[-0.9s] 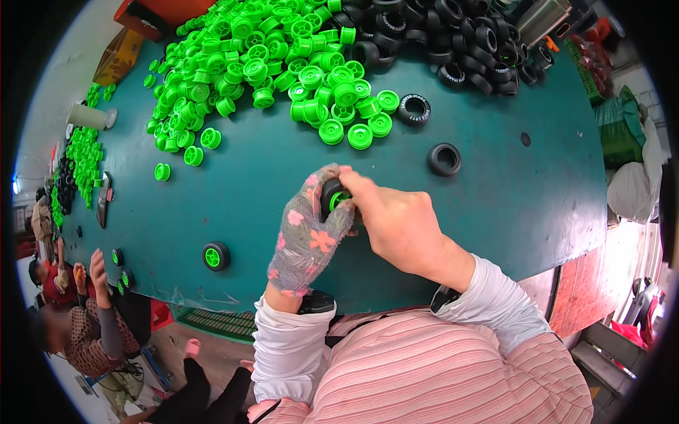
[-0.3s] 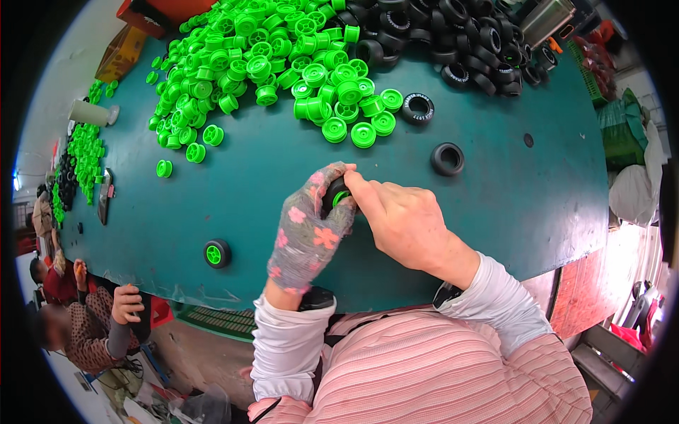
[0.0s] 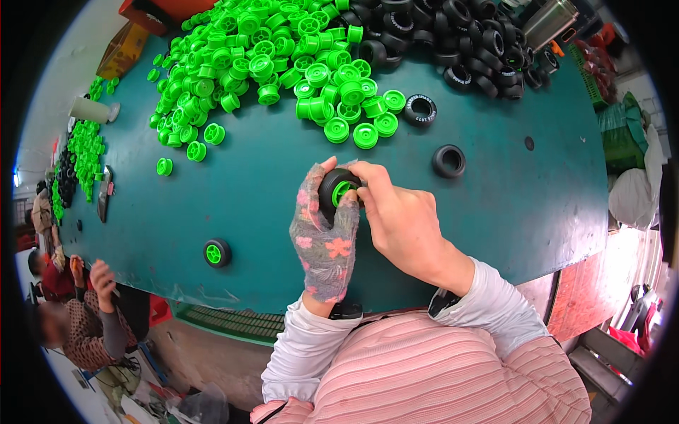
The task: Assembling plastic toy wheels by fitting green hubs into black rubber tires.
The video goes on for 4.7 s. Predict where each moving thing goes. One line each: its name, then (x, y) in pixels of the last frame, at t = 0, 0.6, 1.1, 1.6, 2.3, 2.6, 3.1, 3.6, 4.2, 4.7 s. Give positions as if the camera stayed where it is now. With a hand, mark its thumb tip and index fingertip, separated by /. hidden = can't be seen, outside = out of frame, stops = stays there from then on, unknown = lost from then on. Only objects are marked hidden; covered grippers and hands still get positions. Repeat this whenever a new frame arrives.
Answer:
black toy tire with green hub: (341, 192) (350, 193) (350, 190) (339, 187) (347, 194) (349, 193) (356, 192) (360, 194) stops
small yellow-handled screwdriver: hidden hidden hidden hidden hidden (399, 196) (404, 203) (403, 197) (401, 202) (408, 206)
left hand: (354, 195)/(328, 164) (358, 196)/(346, 161) (361, 196)/(349, 159) (348, 189)/(332, 159) (361, 199)/(348, 166) (357, 196)/(346, 169) (342, 197)/(348, 178) (351, 198)/(346, 181) stops
right hand: (365, 195)/(362, 170) (371, 199)/(366, 170) (374, 197)/(369, 167) (370, 196)/(367, 173) (368, 202)/(360, 175) (363, 195)/(366, 178) (374, 184)/(368, 180) (370, 201)/(372, 188) (364, 207)/(373, 190) (374, 192)/(369, 188)

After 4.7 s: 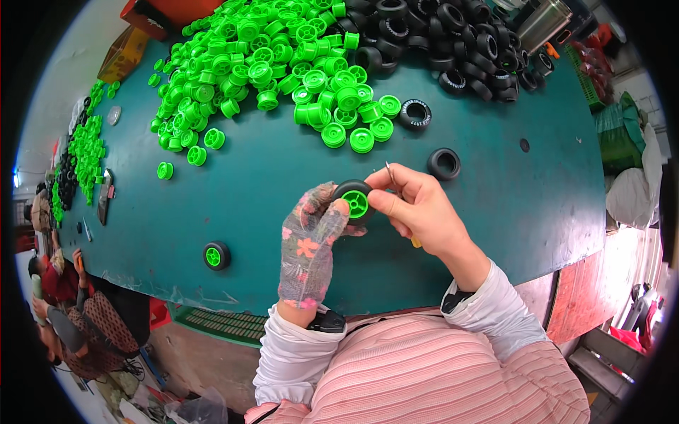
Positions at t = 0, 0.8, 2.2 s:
black toy tire with green hub: (353, 200) (360, 203) (360, 215)
left hand: (342, 199)/(342, 186) (358, 218)/(346, 190) (357, 214)/(348, 195)
right hand: (369, 194)/(365, 191) (369, 212)/(369, 183) (371, 224)/(370, 208)

